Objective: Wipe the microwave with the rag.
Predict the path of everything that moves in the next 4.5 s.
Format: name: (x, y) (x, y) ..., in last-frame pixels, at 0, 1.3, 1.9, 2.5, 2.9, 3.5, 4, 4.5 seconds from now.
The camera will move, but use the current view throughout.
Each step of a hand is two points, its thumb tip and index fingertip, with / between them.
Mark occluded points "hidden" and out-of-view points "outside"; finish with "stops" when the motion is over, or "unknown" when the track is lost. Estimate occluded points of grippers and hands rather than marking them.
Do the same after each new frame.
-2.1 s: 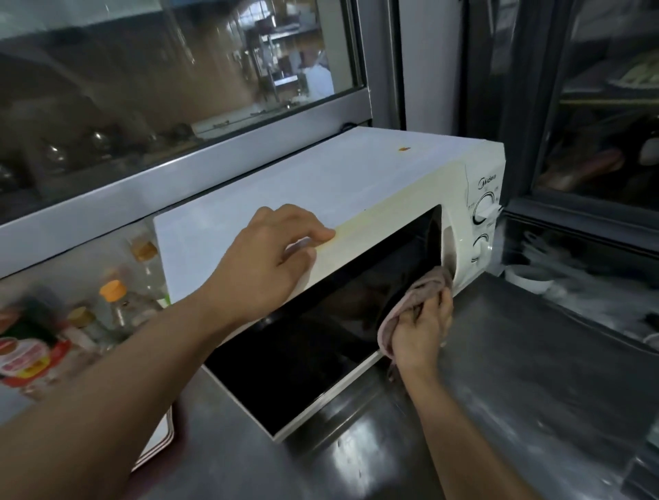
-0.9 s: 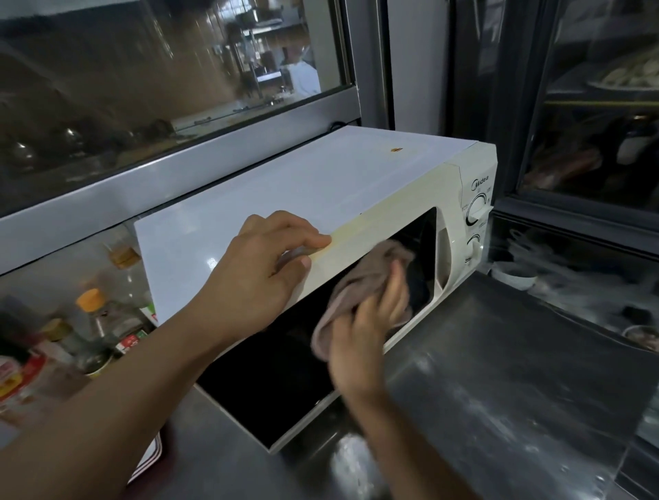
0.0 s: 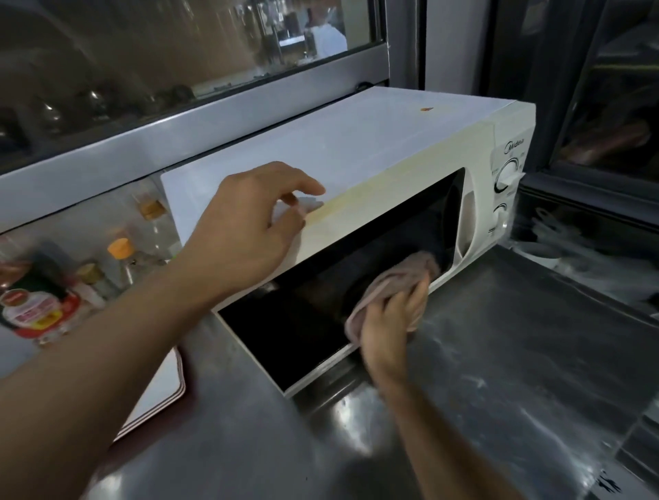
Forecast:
brownish-pink rag: (389, 286) (418, 289) (372, 325) (260, 421) (260, 444) outside outside (114, 406)
left hand: (306, 205)/(324, 190) (238, 250)/(262, 234) (238, 250)/(264, 236) (189, 304)/(222, 256) (185, 317)/(218, 255) outside outside outside/(12, 362)
right hand: (384, 291)/(418, 263) (427, 285)/(448, 275) (374, 331)/(388, 310) (260, 431)/(270, 396) (262, 444)/(258, 408) outside/(242, 455) outside/(140, 465) (125, 402)/(125, 368)

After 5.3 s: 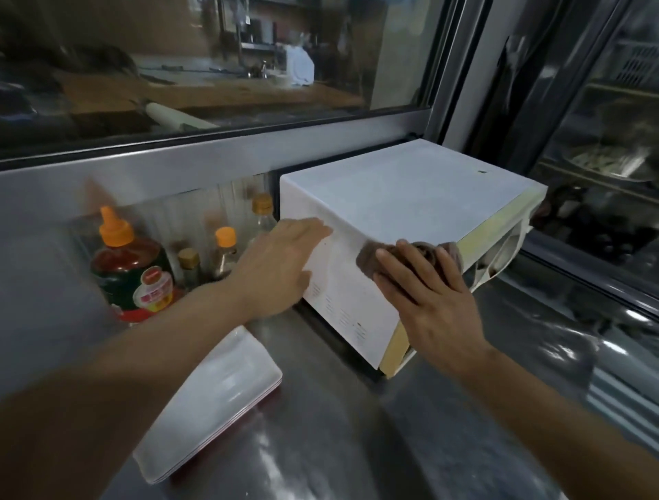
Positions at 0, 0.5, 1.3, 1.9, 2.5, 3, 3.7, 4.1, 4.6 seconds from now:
brownish-pink rag: (410, 257) (397, 312) (362, 258) (337, 211) (323, 203) (321, 223) (343, 292) (365, 314) (386, 341)
left hand: (307, 271)/(327, 224) (301, 239)/(334, 196) (281, 215)/(311, 178) (277, 214)/(296, 170) (269, 216)/(287, 154) (275, 221)/(291, 166) (281, 236)/(313, 183) (310, 252)/(340, 200) (311, 255)/(338, 202)
right hand: (403, 290)/(381, 269) (373, 344)/(366, 315) (343, 282)/(336, 256) (323, 240)/(315, 209) (298, 232)/(293, 209) (305, 254)/(296, 227) (332, 314)/(332, 305) (354, 341)/(349, 325) (382, 372)/(370, 343)

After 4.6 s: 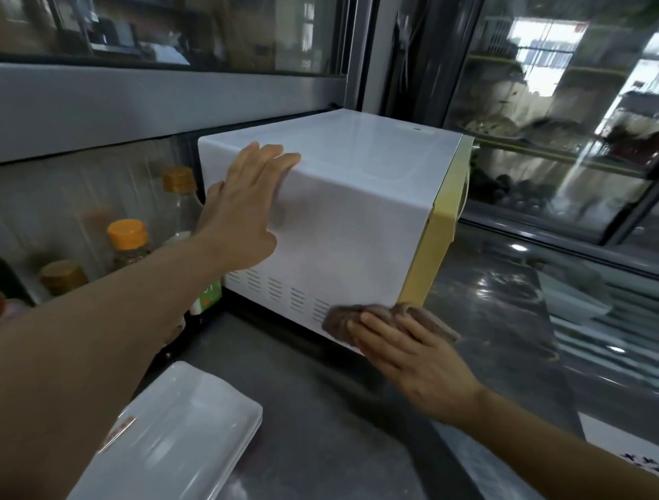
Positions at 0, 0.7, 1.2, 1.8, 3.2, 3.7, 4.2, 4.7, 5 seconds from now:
brownish-pink rag: (381, 319) (374, 281) (338, 274) (320, 286) (306, 291) (305, 294) (346, 312) (403, 343) (366, 312)
left hand: (265, 235)/(290, 156) (236, 221)/(278, 142) (211, 213)/(270, 140) (207, 211)/(264, 138) (217, 214)/(269, 138) (222, 217)/(270, 141) (273, 237)/(303, 155) stops
right hand: (388, 356)/(361, 328) (396, 321)/(362, 283) (338, 317)/(315, 285) (328, 330)/(306, 303) (280, 323)/(276, 315) (270, 323)/(262, 305) (325, 347)/(304, 331) (381, 375)/(361, 351) (361, 353)/(330, 324)

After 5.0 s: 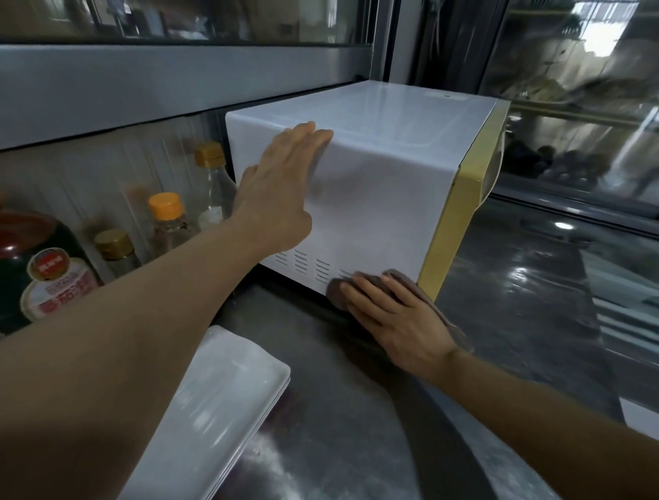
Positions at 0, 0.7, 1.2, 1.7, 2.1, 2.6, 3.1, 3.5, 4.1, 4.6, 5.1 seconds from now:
brownish-pink rag: (389, 286) (414, 237) (466, 221) (413, 286) (413, 283) (402, 328) (429, 333) (483, 315) outside hidden outside
left hand: (296, 212)/(323, 127) (330, 216)/(365, 134) (333, 219)/(363, 135) (337, 222)/(363, 138) (340, 225)/(363, 142) (340, 223)/(363, 141) (329, 220)/(364, 136) (342, 228)/(375, 128) (483, 260)/(535, 129) outside outside
right hand: (384, 325)/(354, 296) (435, 306)/(425, 244) (434, 224)/(506, 191) (418, 270)/(452, 270) (409, 268)/(448, 273) (394, 323)/(429, 322) (428, 322)/(433, 306) (485, 309)/(494, 277) outside unknown

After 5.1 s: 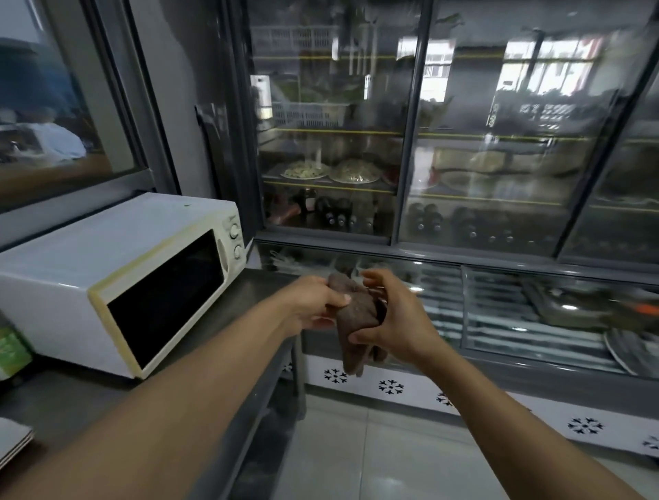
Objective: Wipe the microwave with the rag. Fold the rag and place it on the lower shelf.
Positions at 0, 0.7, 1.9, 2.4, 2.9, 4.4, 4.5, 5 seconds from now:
brownish-pink rag: (356, 320) (347, 240) (333, 245) (339, 255) (361, 255) (340, 327) (341, 333) (331, 370)
left hand: (349, 300)/(353, 293) (339, 230)/(341, 221) (313, 234)/(314, 222) (297, 264)/(300, 265) (347, 234)/(353, 228) (331, 344)/(325, 340) (332, 353)/(328, 353) (328, 385)/(320, 390)
right hand: (347, 340)/(358, 273) (354, 237)/(344, 214) (338, 247)/(339, 242) (351, 227)/(355, 224) (343, 224)/(347, 229) (336, 322)/(332, 319) (336, 329)/(333, 326) (328, 364)/(320, 359)

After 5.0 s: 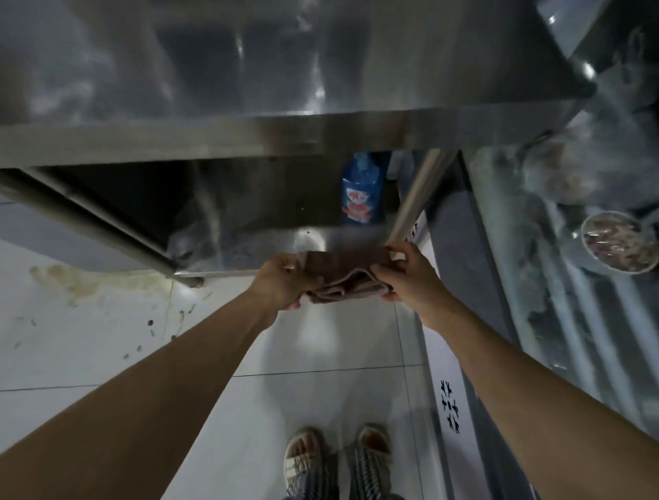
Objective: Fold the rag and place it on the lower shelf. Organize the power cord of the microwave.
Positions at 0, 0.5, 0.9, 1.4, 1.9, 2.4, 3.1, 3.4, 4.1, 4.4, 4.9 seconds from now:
brownish-pink rag: (347, 274) (346, 275) (344, 250) (345, 246) (346, 247) (346, 247) (346, 247) (346, 247) hidden hidden hidden
left hand: (322, 280)/(311, 268) (327, 269)/(319, 263) (326, 248)/(324, 243) (330, 259)/(337, 241) (317, 276)/(325, 252) (313, 284)/(329, 245) (349, 128)/(370, 45) unknown
right hand: (370, 265)/(379, 247) (365, 274)/(366, 264) (360, 249)/(361, 238) (356, 266)/(358, 242) (361, 284)/(361, 261) (383, 286)/(369, 248) (535, 179)/(506, 30) unknown

